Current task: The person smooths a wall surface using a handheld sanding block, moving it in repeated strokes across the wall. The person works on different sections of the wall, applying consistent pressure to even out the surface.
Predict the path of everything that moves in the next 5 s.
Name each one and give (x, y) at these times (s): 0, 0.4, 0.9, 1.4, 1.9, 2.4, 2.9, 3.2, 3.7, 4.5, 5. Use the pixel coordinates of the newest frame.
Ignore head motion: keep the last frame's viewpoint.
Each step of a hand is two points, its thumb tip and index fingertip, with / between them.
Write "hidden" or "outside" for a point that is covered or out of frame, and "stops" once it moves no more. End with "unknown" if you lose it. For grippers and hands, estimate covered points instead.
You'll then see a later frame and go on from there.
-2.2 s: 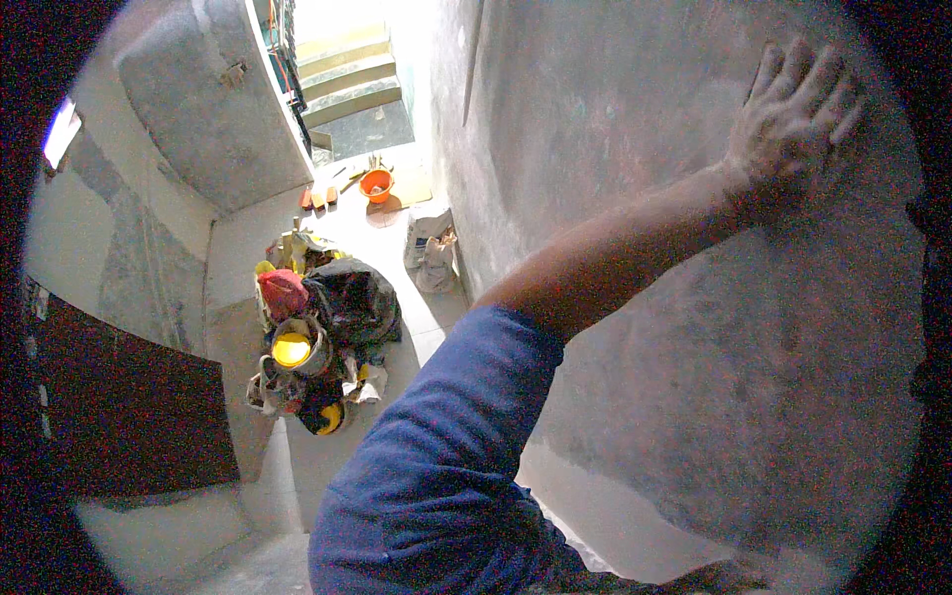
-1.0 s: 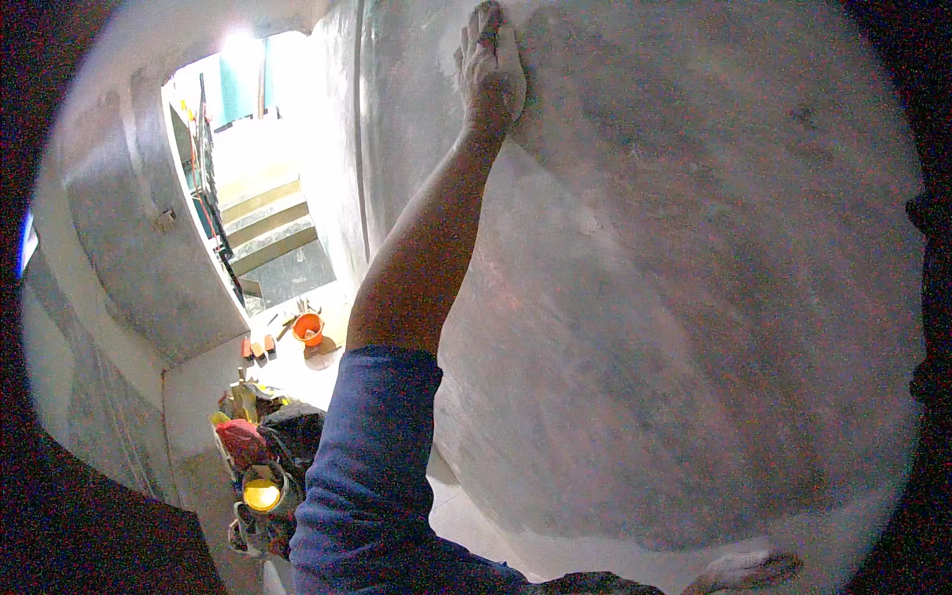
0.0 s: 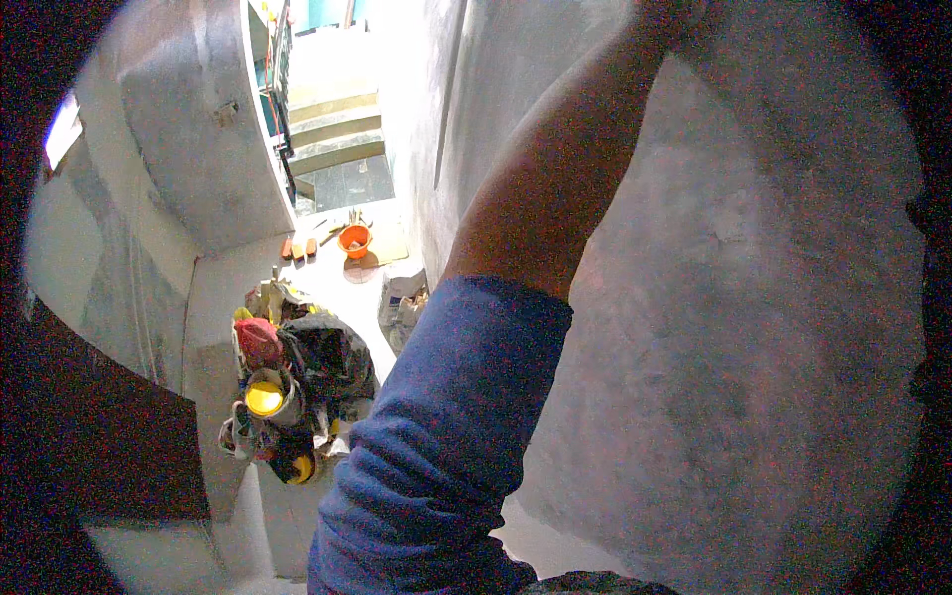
reddish-brown sandpaper piece: outside (567, 32) (639, 6) outside (622, 67) (675, 190) (672, 192) (672, 194) (673, 199) (654, 204) (648, 209)
left hand: outside (579, 50)/(566, 31) (654, 24)/outside outside (624, 25)/outside (686, 232)/(689, 183) (686, 234)/(692, 186) (685, 237)/(692, 187) (686, 241)/(693, 193) (664, 242)/(670, 194) (650, 229)/(657, 182)
right hand: outside (744, 588)/(768, 594) outside outside outside unknown

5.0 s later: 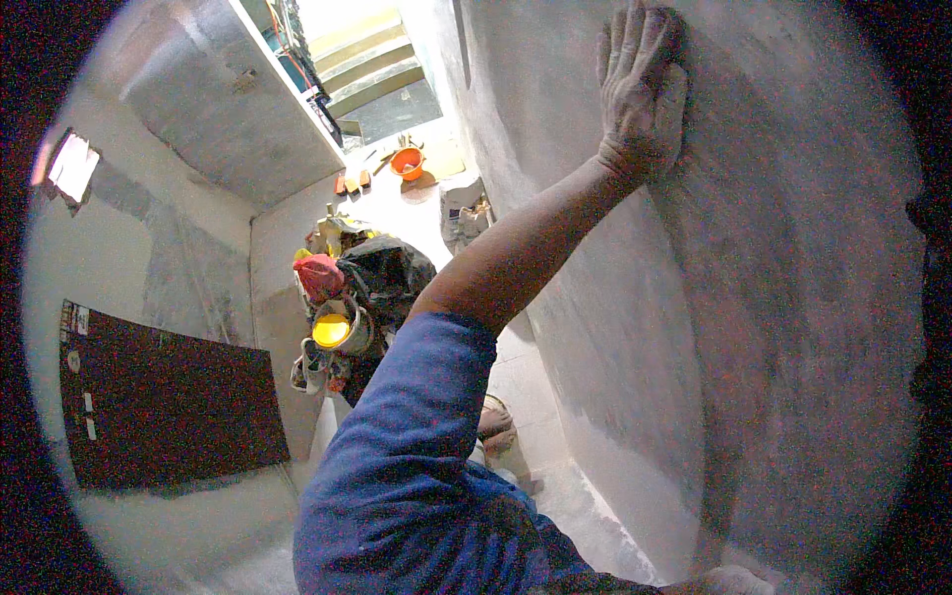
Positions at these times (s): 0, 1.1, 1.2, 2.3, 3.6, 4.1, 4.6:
reddish-brown sandpaper piece: (657, 39) (645, 38) (650, 33) (642, 53) (643, 36) outside outside
left hand: (668, 63)/(658, 7) (669, 71)/(660, 13) (674, 67)/(667, 10) (668, 67)/(652, 14) (663, 36)/outside outside outside

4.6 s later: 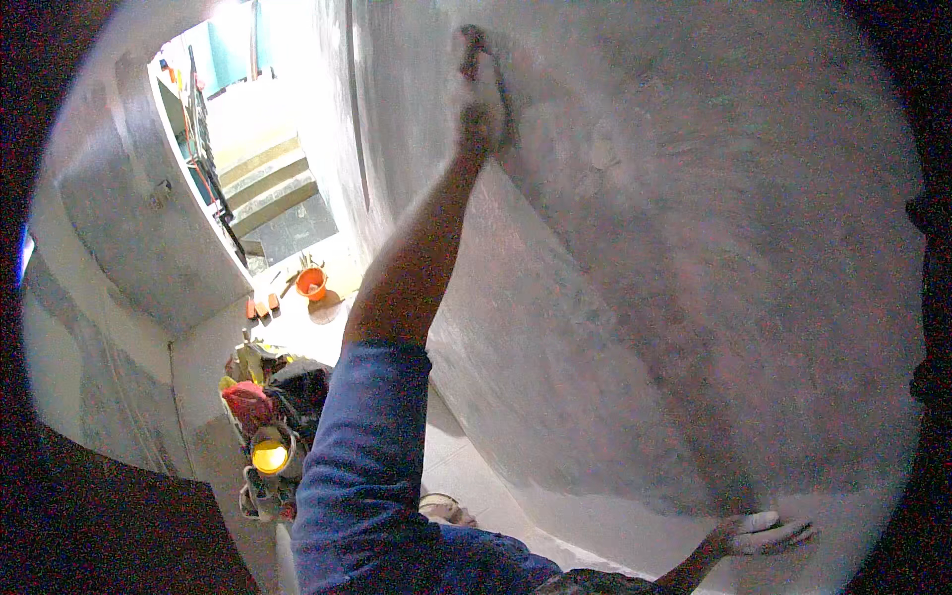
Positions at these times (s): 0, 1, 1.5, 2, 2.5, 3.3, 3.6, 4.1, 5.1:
reddish-brown sandpaper piece: (470, 51) (505, 234) (571, 351) (513, 316) (475, 302) (690, 21) outside outside hidden
left hand: (502, 108)/(483, 83) (523, 249)/(504, 214) (583, 363)/(568, 327) (527, 322)/(507, 299) (491, 299)/(470, 285) (680, 63)/(678, 6) outside outside unknown
right hand: (780, 515)/(810, 519) (786, 516)/(821, 514) (784, 511)/(819, 512) (787, 508)/(819, 511) (785, 510)/(819, 513) (755, 511)/(787, 507) (750, 507)/(783, 508) (715, 505)/(750, 512) (723, 509)/(755, 513)

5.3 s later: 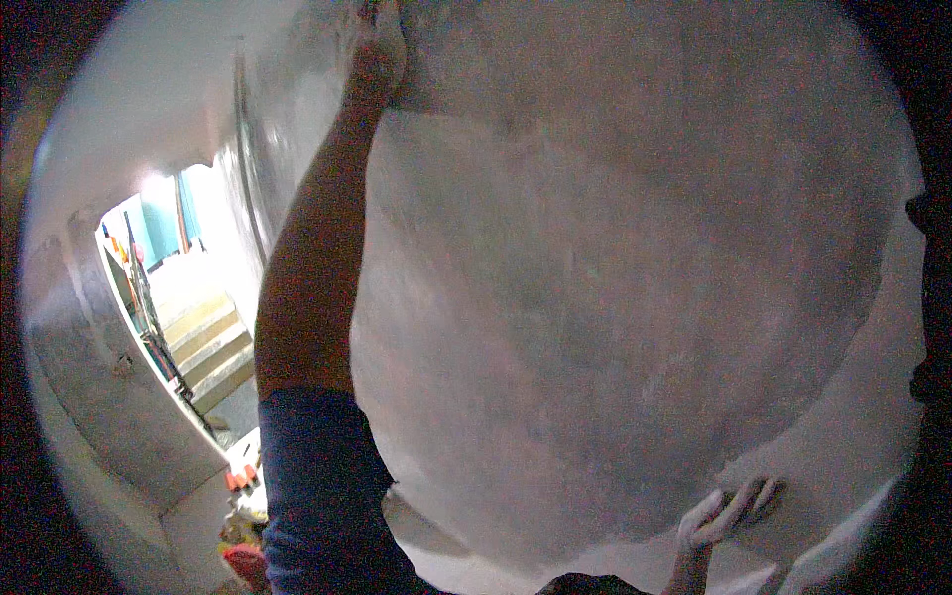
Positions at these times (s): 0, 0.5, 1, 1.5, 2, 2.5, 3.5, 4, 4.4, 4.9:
reddish-brown sandpaper piece: (367, 13) (441, 297) (453, 338) (451, 345) (449, 345) (504, 384) (418, 344) (478, 482) (352, 367) (399, 424)
left hand: outside (464, 325)/(452, 275) (484, 375)/(471, 324) (483, 381)/(472, 335) (473, 376)/(458, 331) (510, 414)/(496, 377) (451, 376)/(431, 334) (488, 480)/(464, 452) (368, 371)/(355, 360) (415, 434)/(404, 420)
right hand: (723, 495)/(756, 477) (616, 561)/(616, 515) unknown

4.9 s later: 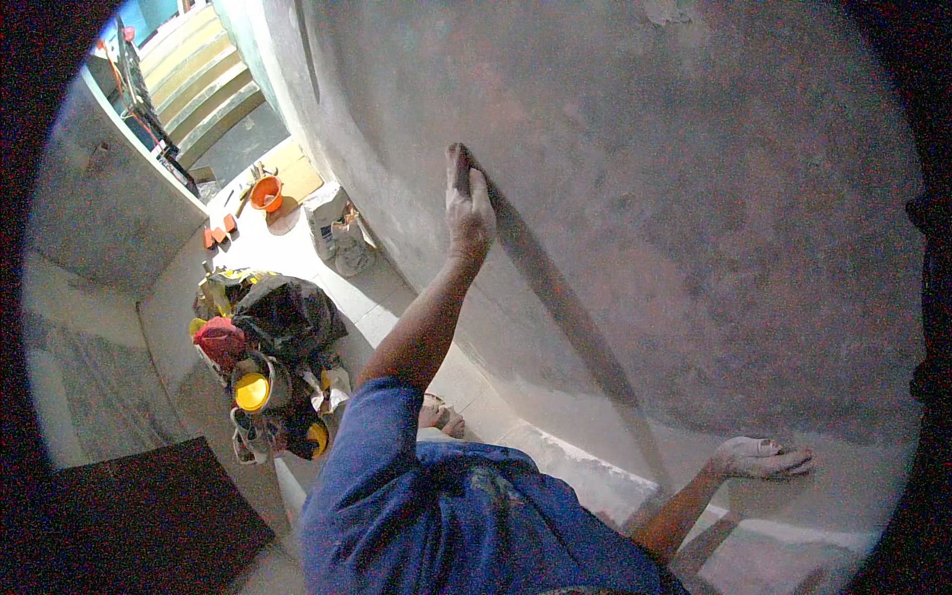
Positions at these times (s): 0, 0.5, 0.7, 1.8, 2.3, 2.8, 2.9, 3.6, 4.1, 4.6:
reddish-brown sandpaper piece: (461, 168) (472, 198) (505, 234) (491, 178) (511, 191) (541, 215) (527, 191) (422, 169) (496, 401) (491, 364)
left hand: (481, 185)/(466, 164) (492, 212)/(478, 186) (512, 235)/(499, 209) (507, 197)/(492, 163) (527, 210)/(511, 173) (547, 221)/(531, 181) (537, 201)/(518, 163) (436, 173)/(428, 169) (487, 366)/(483, 368) (479, 355)/(486, 349)
right hand: (782, 440)/(808, 451) (779, 448)/(809, 450) (778, 444)/(807, 452) (779, 450)/(810, 452) (779, 444)/(810, 448) (779, 444)/(808, 448) (779, 445)/(809, 449) (785, 455)/(813, 457) (764, 443)/(793, 447) (559, 409)/(561, 390)

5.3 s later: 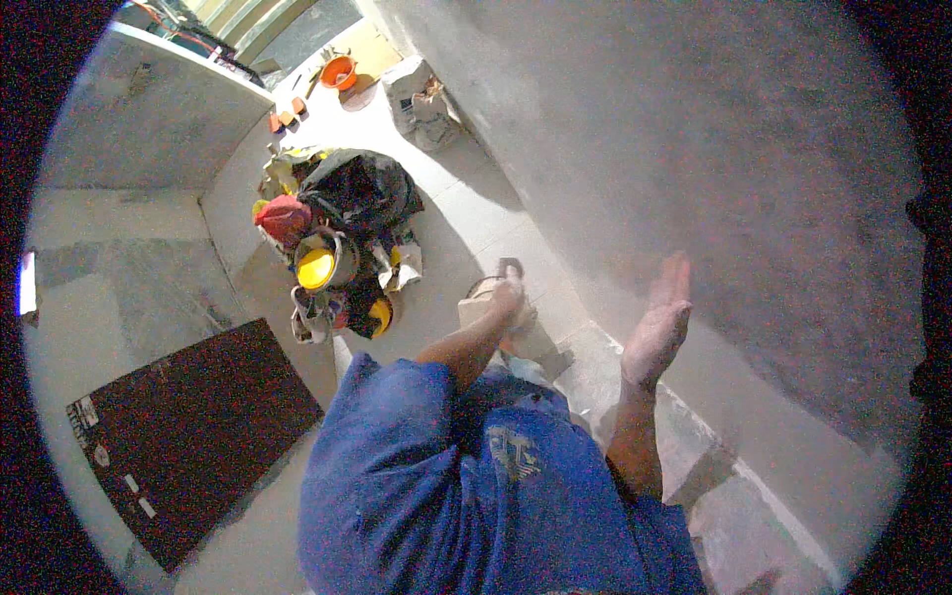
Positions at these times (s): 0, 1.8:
reddish-brown sandpaper piece: (510, 271) (610, 377)
left hand: (528, 259)/(541, 260) (383, 333)/(375, 339)
right hand: (661, 301)/(654, 264) (610, 365)/(615, 364)

